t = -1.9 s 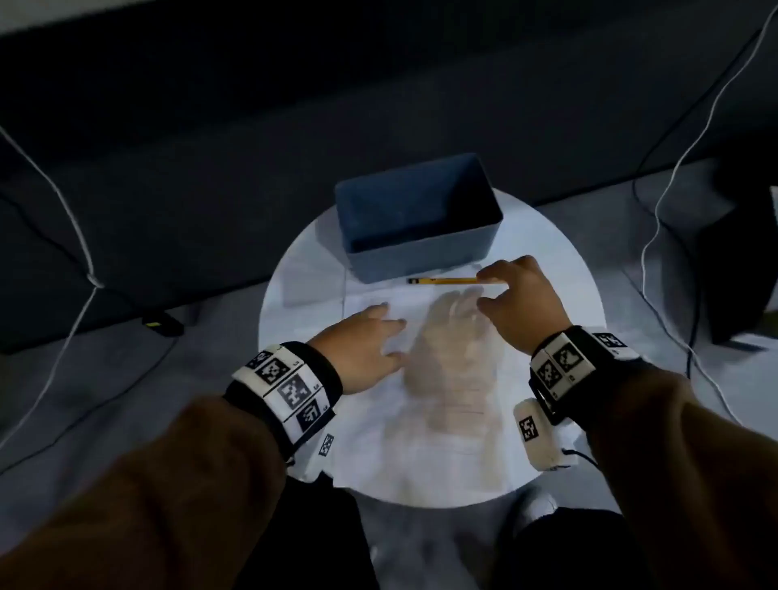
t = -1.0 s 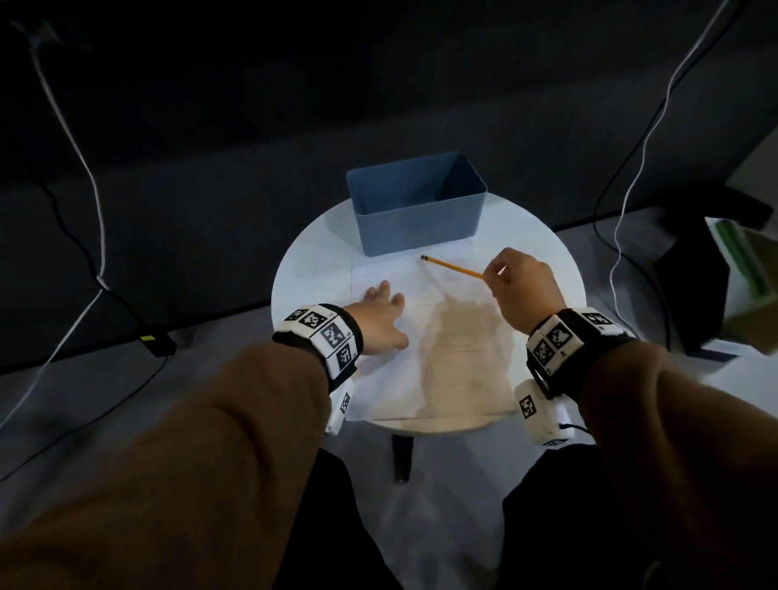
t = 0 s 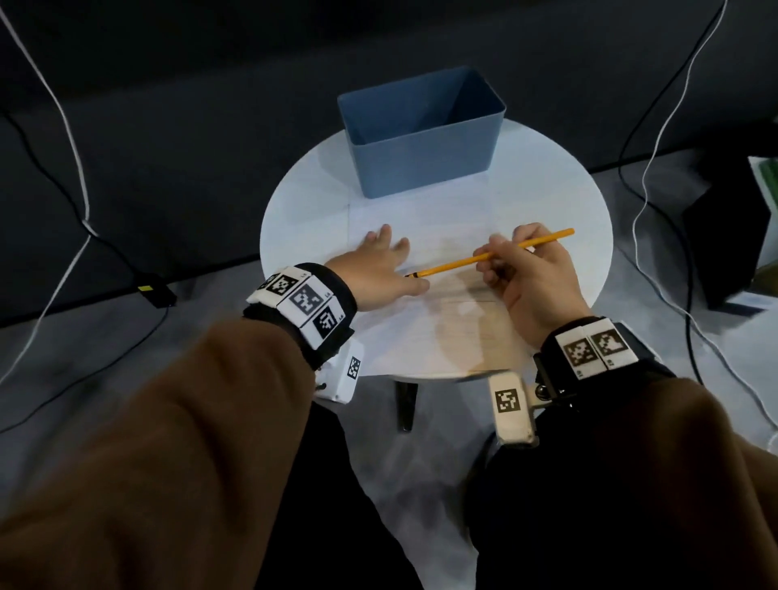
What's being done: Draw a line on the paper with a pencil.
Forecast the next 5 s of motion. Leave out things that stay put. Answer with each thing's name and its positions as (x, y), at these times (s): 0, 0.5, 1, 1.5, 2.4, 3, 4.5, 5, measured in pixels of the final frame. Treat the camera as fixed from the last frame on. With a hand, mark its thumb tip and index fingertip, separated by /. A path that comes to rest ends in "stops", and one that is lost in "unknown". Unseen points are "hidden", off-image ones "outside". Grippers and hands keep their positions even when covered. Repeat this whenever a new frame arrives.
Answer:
yellow pencil: (490, 254) (515, 251) (543, 270) (557, 262) (520, 261) (525, 267) (533, 259) (530, 261)
left hand: (425, 284)/(404, 237) (420, 286)/(407, 248) (420, 305)/(419, 278) (453, 353)/(438, 277) (460, 352)/(442, 273) stops
right hand: (499, 236)/(517, 240) (492, 256)/(509, 250) (497, 285)/(507, 278) (495, 294)/(508, 286) (475, 321)/(493, 325) (472, 324)/(494, 328) (485, 316)/(503, 322) (474, 316)/(494, 322)

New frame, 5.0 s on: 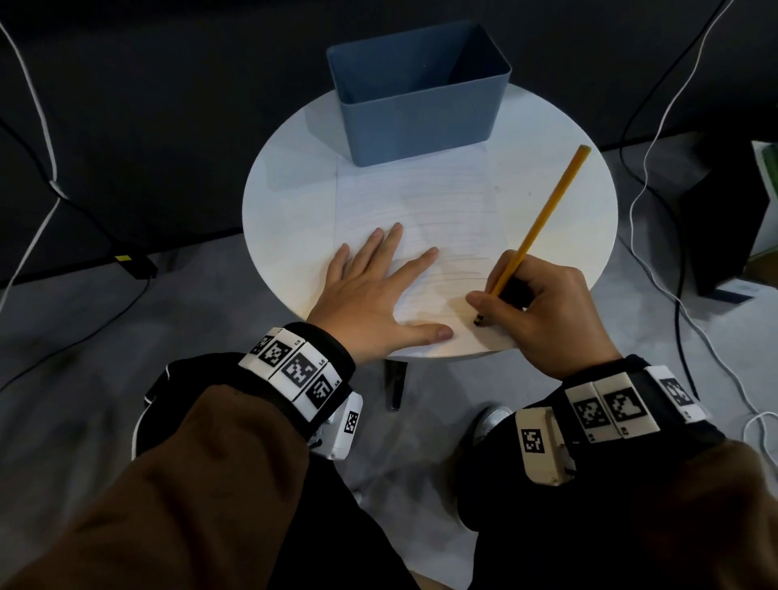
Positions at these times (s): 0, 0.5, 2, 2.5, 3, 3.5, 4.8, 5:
yellow pencil: (532, 235) (511, 243) (535, 234) (525, 237) (502, 239) (491, 240) (484, 239) (480, 241)
left hand: (452, 330)/(436, 245) (448, 331)/(436, 246) (430, 329)/(424, 250) (425, 333)/(424, 253) stops
right hand: (470, 293)/(491, 299) (454, 303)/(473, 307) (478, 293)/(497, 301) (465, 294)/(486, 300) (447, 298)/(468, 305) (433, 300)/(456, 305) stops

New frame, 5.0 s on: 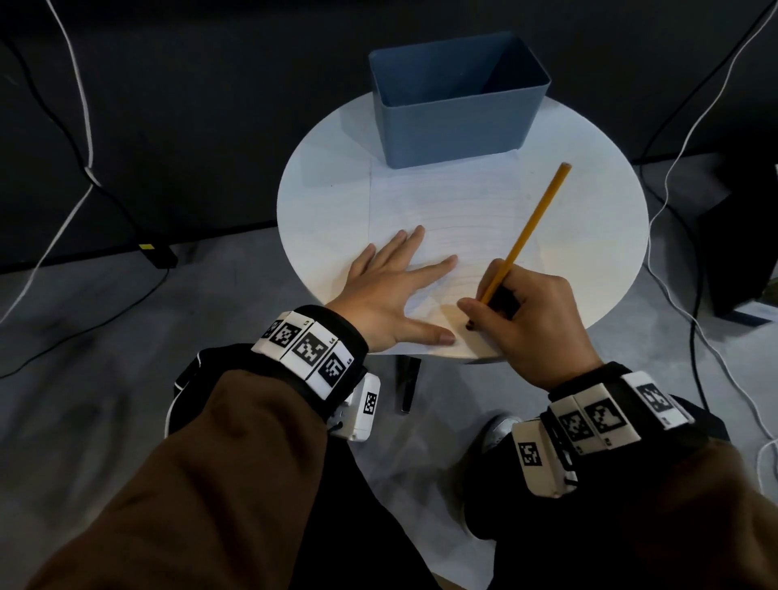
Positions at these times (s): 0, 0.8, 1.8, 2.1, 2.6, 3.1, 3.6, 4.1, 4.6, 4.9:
yellow pencil: (518, 246) (527, 238) (492, 245) (549, 234) (550, 234) (539, 238) (547, 239) (573, 237) (596, 231) (585, 236)
right hand: (464, 300)/(483, 307) (465, 288)/(486, 298) (442, 294)/(461, 303) (486, 285)/(506, 295) (483, 285)/(505, 295) (477, 287)/(498, 297) (487, 288)/(509, 299) (509, 288)/(529, 298) (527, 283)/(546, 293) (520, 289)/(540, 300)

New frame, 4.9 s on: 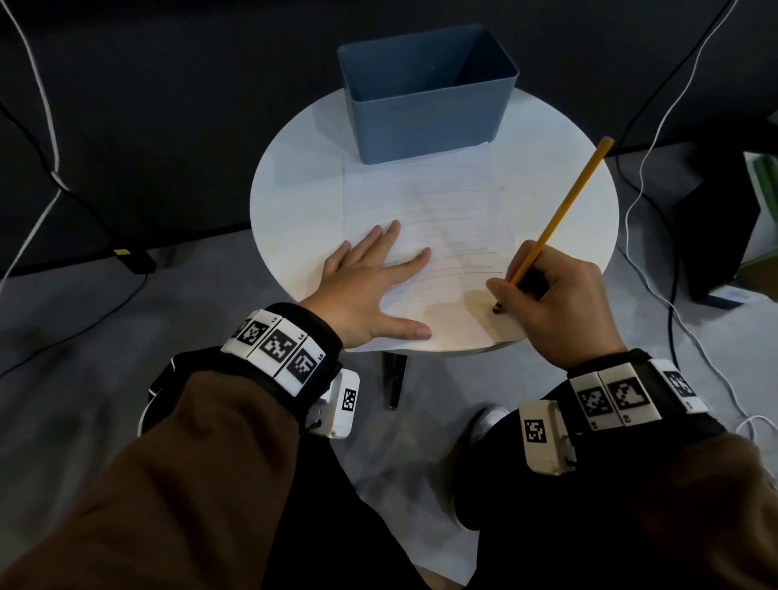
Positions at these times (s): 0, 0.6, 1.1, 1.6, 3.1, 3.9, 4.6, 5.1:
yellow pencil: (553, 225) (564, 224) (554, 225) (545, 230) (551, 225) (522, 227) (533, 225) (517, 232)
white sheet of paper: (424, 243) (424, 243) (424, 243) (424, 243) (424, 243) (423, 243) (441, 241) (445, 241)
left hand: (431, 331)/(431, 248) (431, 331)/(431, 248) (431, 331)/(431, 248) (431, 331)/(431, 248) (431, 330)/(430, 248) (402, 283)/(397, 233) (394, 287)/(396, 237) (408, 303)/(398, 237)
right hand: (493, 280)/(513, 291) (496, 275)/(514, 286) (490, 276)/(508, 287) (482, 283)/(500, 292) (485, 278)/(503, 285) (461, 288)/(465, 288) (471, 279)/(482, 286) (463, 291)/(478, 299)

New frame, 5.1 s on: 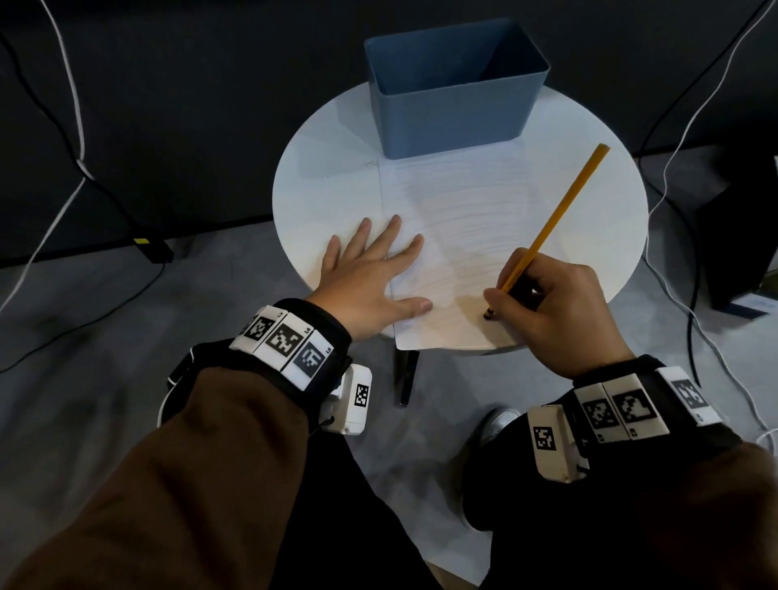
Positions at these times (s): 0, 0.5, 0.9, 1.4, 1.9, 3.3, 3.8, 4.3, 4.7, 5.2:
yellow pencil: (547, 231) (551, 227) (558, 228) (553, 235) (520, 244) (480, 257) (485, 253) (491, 248) (514, 235) (481, 255)
right hand: (488, 290)/(503, 299) (497, 285)/(513, 295) (500, 286)/(516, 296) (488, 290)/(503, 300) (462, 300)/(479, 309) (425, 310)/(443, 318) (431, 308)/(449, 315) (436, 303)/(452, 311) (449, 293)/(463, 300) (426, 310)/(442, 316)

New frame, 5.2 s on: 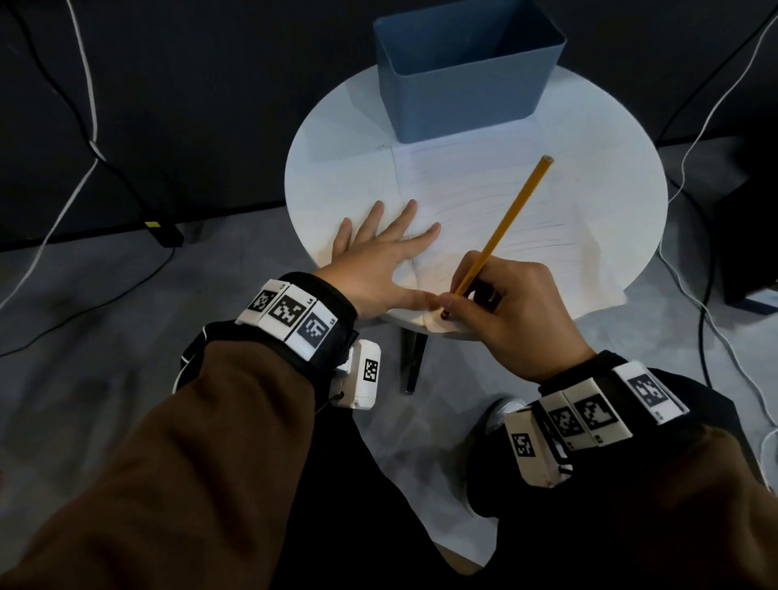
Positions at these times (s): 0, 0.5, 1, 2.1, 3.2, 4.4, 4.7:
yellow pencil: (497, 237) (495, 239) (506, 231) (546, 219) (532, 228) (542, 221) (552, 217)
right hand: (440, 293)/(457, 299) (437, 295)/(455, 302) (451, 287)/(467, 294) (473, 274)/(487, 282) (467, 285)/(485, 292) (476, 276)/(492, 284) (490, 269)/(505, 279)

